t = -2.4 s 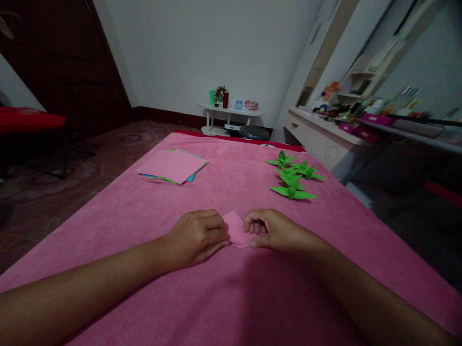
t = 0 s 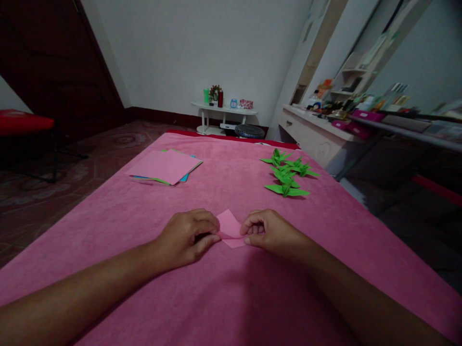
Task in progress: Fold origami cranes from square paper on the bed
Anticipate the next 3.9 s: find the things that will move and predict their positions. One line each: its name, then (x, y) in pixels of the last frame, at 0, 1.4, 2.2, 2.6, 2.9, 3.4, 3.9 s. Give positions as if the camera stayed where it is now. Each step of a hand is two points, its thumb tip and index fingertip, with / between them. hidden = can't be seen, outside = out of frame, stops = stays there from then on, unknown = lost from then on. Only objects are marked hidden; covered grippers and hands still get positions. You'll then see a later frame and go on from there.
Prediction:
partly folded pink origami paper: (230, 229) (228, 229) (228, 230) (230, 230) (231, 230) (233, 230) (241, 229)
left hand: (217, 237)/(219, 240) (213, 234)/(209, 244) (213, 234)/(209, 240) (214, 235)/(208, 239) (214, 235)/(219, 228) (225, 245)/(222, 246) (227, 243)/(227, 244)
right hand: (249, 241)/(242, 236) (245, 234)/(243, 237) (249, 232)/(246, 236) (245, 234)/(247, 229) (249, 234)/(249, 223) (249, 234)/(245, 224) (249, 222)/(249, 218)

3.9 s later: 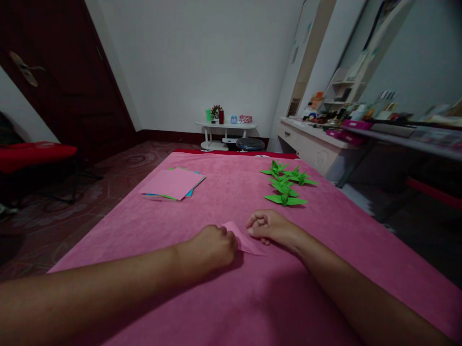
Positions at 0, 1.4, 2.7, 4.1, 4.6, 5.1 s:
partly folded pink origami paper: (242, 239) (247, 233) (241, 232) (248, 231) stops
left hand: (230, 252)/(229, 254) (233, 239)/(236, 243) (228, 241)/(235, 245) (235, 235)/(242, 235) (244, 237)/(239, 235) (244, 237)/(239, 235)
right hand: (249, 232)/(250, 228) (259, 225)/(255, 220) (252, 232)/(258, 240) (261, 235)/(262, 241) (264, 239)/(263, 241) (260, 241)/(263, 239)

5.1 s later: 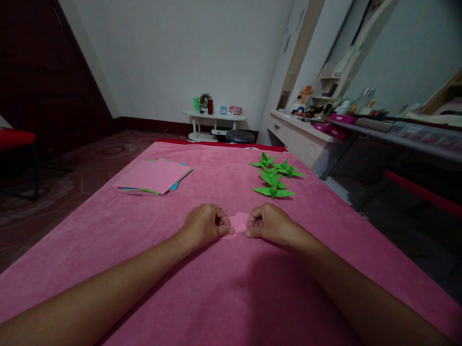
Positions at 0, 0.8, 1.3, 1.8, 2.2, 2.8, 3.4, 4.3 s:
partly folded pink origami paper: (239, 224) (237, 223) (237, 224) (239, 224) (237, 224) (236, 224) (222, 207) (213, 209)
left hand: (232, 231)/(226, 229) (229, 231)/(228, 231) (228, 230)/(227, 230) (229, 230)/(227, 230) (229, 234)/(223, 222) (227, 233)/(224, 221) (227, 216)/(218, 215) (218, 213)/(222, 213)
right hand: (248, 234)/(251, 232) (250, 229)/(252, 234) (252, 229)/(252, 234) (249, 229)/(255, 231) (249, 230)/(251, 214) (249, 231)/(247, 213) (233, 214)/(235, 205) (223, 194)/(228, 212)

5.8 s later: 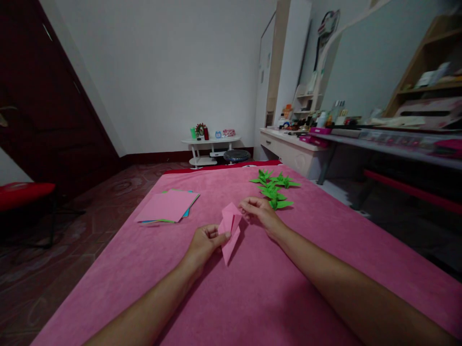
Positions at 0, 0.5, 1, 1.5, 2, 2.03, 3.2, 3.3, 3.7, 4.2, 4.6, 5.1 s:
partly folded pink origami paper: (230, 230) (228, 227) (228, 265) (228, 236) (227, 234) (227, 234) (232, 237) (233, 238) (233, 237) (234, 236) (236, 235) (240, 236)
left hand: (234, 234)/(229, 237) (223, 230)/(224, 230) (228, 252)/(235, 239) (228, 255)/(224, 228) (229, 245)/(235, 217) (229, 243)/(233, 219) (225, 256)/(232, 248) (225, 253)/(230, 249) (228, 257)/(236, 250) (225, 248)/(230, 234) (236, 247)/(237, 248) (237, 246)/(238, 249)
right hand: (241, 204)/(241, 208) (239, 205)/(242, 216) (231, 252)/(224, 235) (233, 231)/(235, 218) (239, 234)/(232, 231) (239, 234)/(233, 233) (243, 243)/(242, 250) (243, 244)/(244, 251) (243, 245)/(244, 251) (248, 244)/(245, 249) (247, 242)/(245, 248) (252, 241)/(249, 244)

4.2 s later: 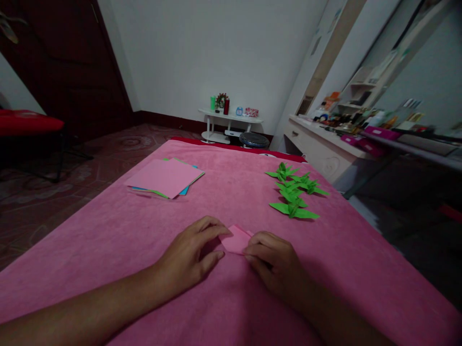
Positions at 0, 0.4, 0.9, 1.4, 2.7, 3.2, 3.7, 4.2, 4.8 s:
left hand: (221, 253)/(232, 237) (236, 257)/(236, 258) (237, 255)/(237, 259) (234, 247)/(226, 260) (234, 248)/(222, 258) (234, 249)/(224, 256) (233, 249)/(227, 249) (239, 282)/(246, 271) (238, 287)/(246, 269)
right hand: (252, 256)/(246, 262) (251, 253)/(247, 261) (256, 252)/(252, 254) (259, 246)/(257, 249) stops

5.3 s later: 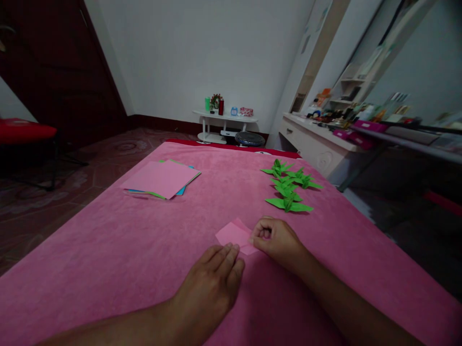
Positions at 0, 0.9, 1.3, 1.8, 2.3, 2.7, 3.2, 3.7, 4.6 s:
partly folded pink origami paper: (237, 236) (240, 243) (246, 190) (241, 203) (239, 211) (244, 216) (245, 221) stops
left hand: (234, 277)/(245, 262) (234, 267)/(239, 264) (239, 192)/(239, 193) (237, 198)/(240, 201) (237, 202)/(240, 204) (245, 209)/(247, 209) (251, 217)/(250, 214) (246, 216)/(246, 213) (250, 219)/(244, 218)
right hand: (254, 239)/(255, 239) (255, 242)/(257, 237) (248, 196)/(254, 200) (240, 212)/(244, 211) (249, 209)/(248, 211) (252, 209)/(259, 221) (254, 210)/(260, 224) (254, 207)/(258, 220) (253, 208)/(258, 221)

